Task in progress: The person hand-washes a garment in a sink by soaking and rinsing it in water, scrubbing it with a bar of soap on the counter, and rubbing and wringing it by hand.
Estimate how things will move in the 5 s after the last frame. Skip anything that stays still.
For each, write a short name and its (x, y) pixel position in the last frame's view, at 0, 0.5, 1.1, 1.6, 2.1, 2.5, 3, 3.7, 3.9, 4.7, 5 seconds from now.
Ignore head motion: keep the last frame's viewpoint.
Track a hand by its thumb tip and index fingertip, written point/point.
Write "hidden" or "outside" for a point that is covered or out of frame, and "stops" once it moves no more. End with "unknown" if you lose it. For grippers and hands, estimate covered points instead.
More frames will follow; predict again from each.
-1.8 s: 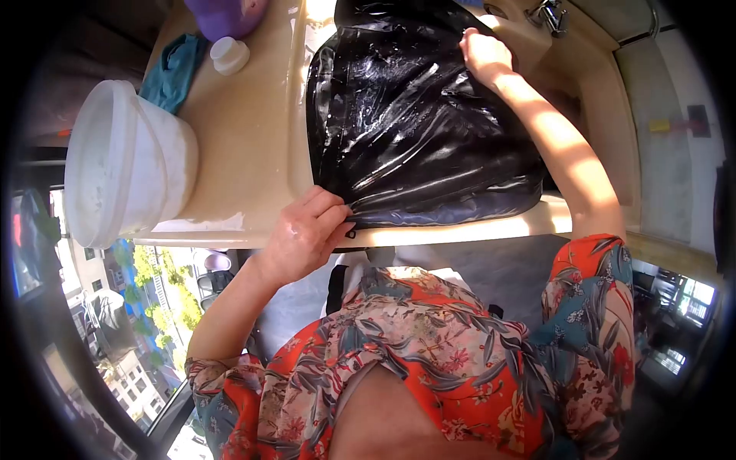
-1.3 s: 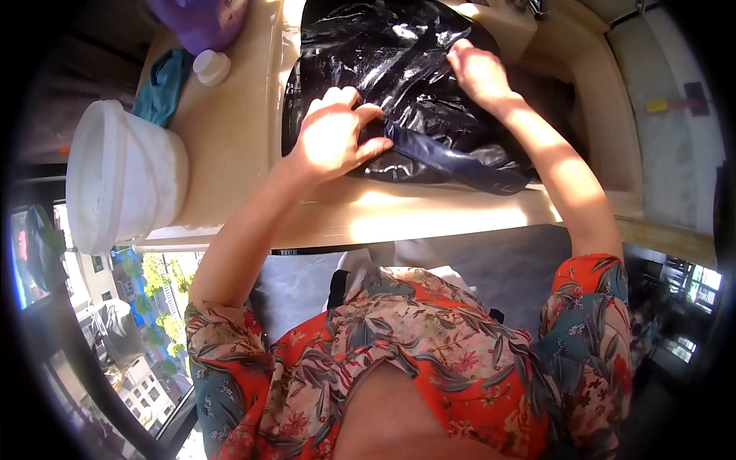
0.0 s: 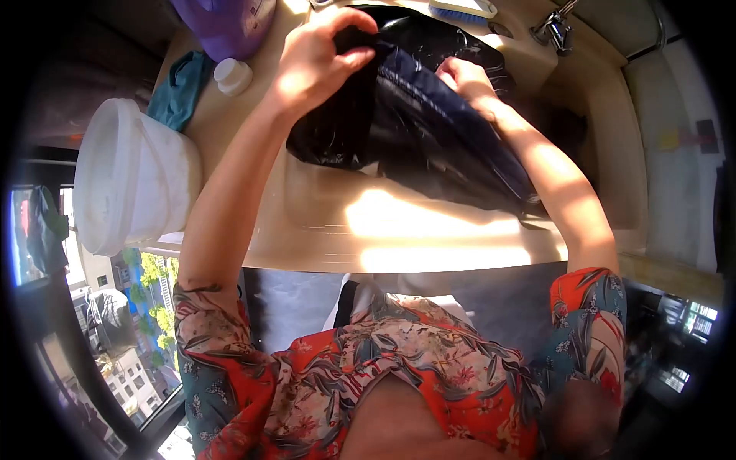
black and navy wet jacket: (420, 115) (413, 108) (406, 111) (393, 121) (431, 147) (402, 154) (412, 153) (454, 175) (456, 165) (423, 137) (423, 131)
left hand: (367, 49)/(372, 25) (364, 153)/(325, 104) (355, 188)/(351, 188) (364, 37)/(339, 10) (362, 193)/(368, 172) (335, 218)/(351, 194) (341, 211)/(348, 200) (411, 190)/(423, 131) (413, 110)/(422, 85) (327, 111)/(323, 92) (325, 123)/(328, 82)
right hand: (438, 72)/(443, 72) (365, 44)/(376, 42) (320, 89)/(328, 85) (385, 117)/(380, 110) (374, 115)/(381, 110) (324, 139)/(330, 139) (446, 78)/(453, 81) (507, 89)/(502, 91) (494, 129)/(490, 130) (386, 120)/(390, 120) (497, 135)/(500, 137)

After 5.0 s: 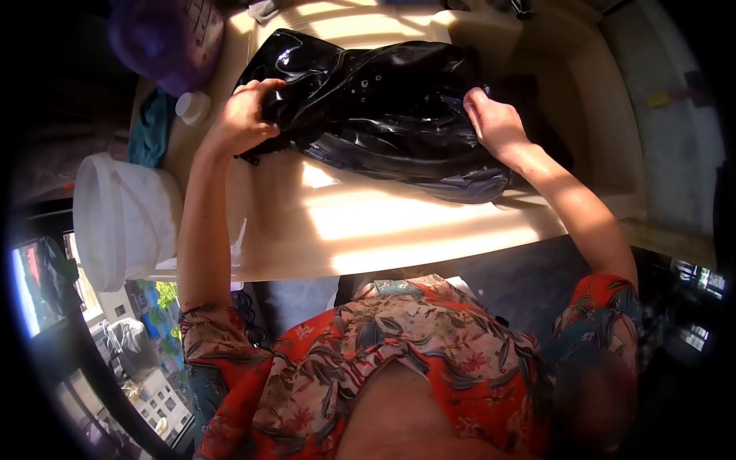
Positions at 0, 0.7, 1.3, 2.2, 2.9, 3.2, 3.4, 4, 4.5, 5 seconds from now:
black and navy wet jacket: (385, 115) (373, 146) (385, 141) (350, 147) (352, 154) (370, 151) (370, 150) (398, 152) (354, 166) (357, 142)
left hand: (283, 126)/(280, 84) (315, 182)/(321, 159) (248, 114)/(244, 93) (268, 121)/(256, 99) (185, 100)/(180, 92) (337, 180)/(330, 131) (327, 163)/(328, 134) (247, 76)/(252, 46) (349, 212)/(321, 165) (312, 217)/(321, 194)
right hand: (468, 105)/(472, 106) (419, 53)/(425, 55) (463, 111)/(461, 108) (366, 79)/(366, 78) (329, 84)/(333, 83) (464, 38)/(460, 41) (456, 56)/(451, 55) (503, 202)/(487, 194) (315, 121)/(322, 116) (346, 56)/(363, 53)

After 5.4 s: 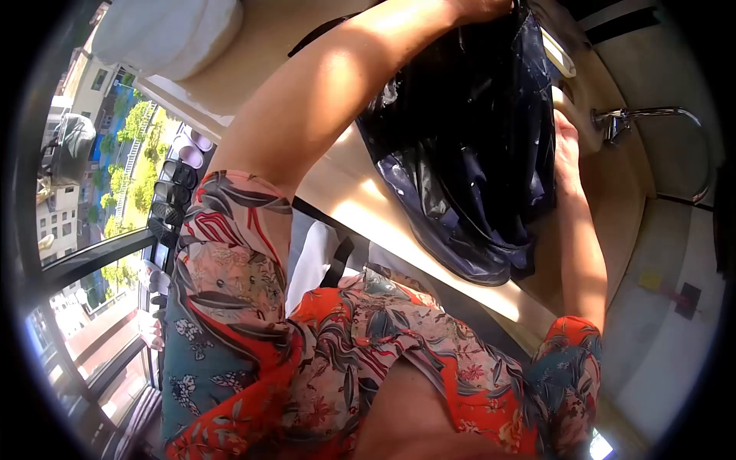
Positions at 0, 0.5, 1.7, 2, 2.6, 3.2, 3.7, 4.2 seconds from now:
black and navy wet jacket: (460, 138) (455, 143) (492, 148) (530, 147) (531, 139) (510, 101) (515, 105) (517, 129)
small piece of soap: hidden hidden hidden hidden hidden hidden (512, 89) (509, 119)
left hand: outside (379, 146)/(378, 91) (345, 30)/(353, 18) (559, 40)/(563, 5) (518, 277)/(519, 254) (510, 274)/(512, 254) (508, 269)/(513, 252) (504, 264)/(525, 241)
right hand: (552, 107)/(543, 120) (494, 50)/(502, 60) (495, 261)/(510, 261) (550, 174)/(532, 185) (475, 33)/(486, 38) (497, 150)/(506, 149) (513, 135)/(504, 126) (514, 122)/(504, 93)

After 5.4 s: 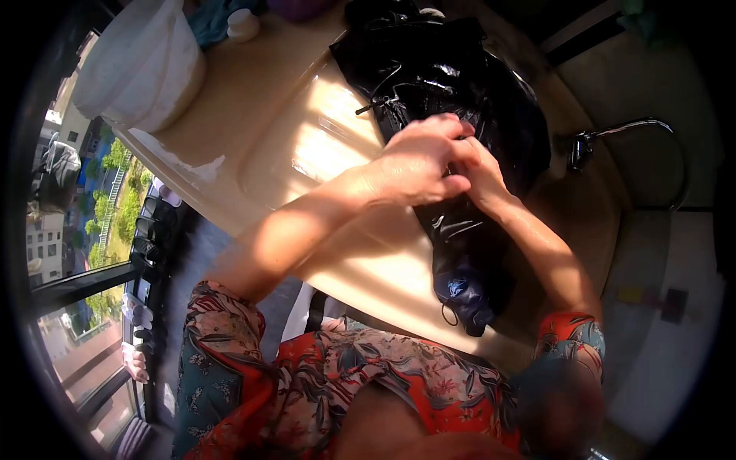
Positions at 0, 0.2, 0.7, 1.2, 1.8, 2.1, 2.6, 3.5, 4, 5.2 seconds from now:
black and navy wet jacket: (460, 109) (459, 128) (432, 150) (432, 140) (448, 144) (452, 154) (426, 140) (449, 170) (423, 165) (416, 189)
left hand: (462, 178)/(468, 150) (449, 83)/(452, 60) (414, 224)/(438, 193) (408, 202)/(428, 174) (412, 159)/(406, 148) (397, 69)/(402, 44) (486, 214)/(499, 198) (343, 148)/(347, 134) (434, 237)/(517, 129) (395, 212)/(418, 151)
right hand: (457, 149)/(456, 146) (455, 160)/(453, 157) (409, 54)/(405, 50) (395, 53)/(393, 51) (520, 92)/(518, 86) (519, 166)/(517, 159) (563, 233)/(562, 226) (473, 159)/(472, 152) (531, 164)/(529, 159) (468, 145)/(466, 140)

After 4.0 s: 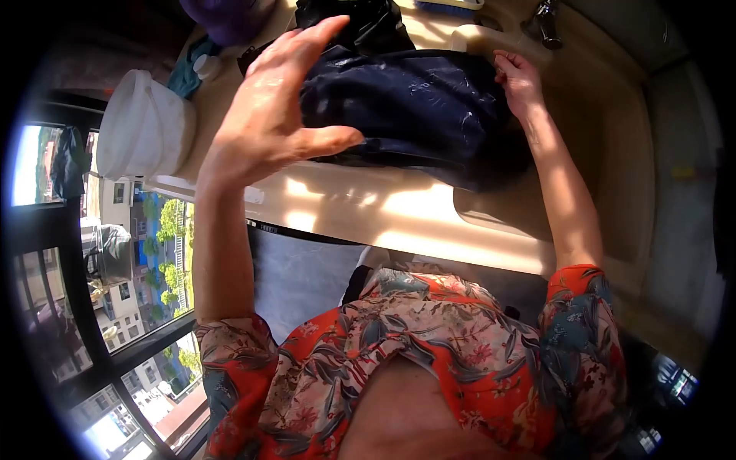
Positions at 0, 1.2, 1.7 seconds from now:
black and navy wet jacket: (397, 103) (356, 112) (345, 117)
left hand: (348, 131)/(345, 18) (324, 131)/(315, 79) (333, 79)/(341, 74)
right hand: (494, 57)/(492, 54) (400, 63)/(399, 60) (356, 83)/(357, 79)

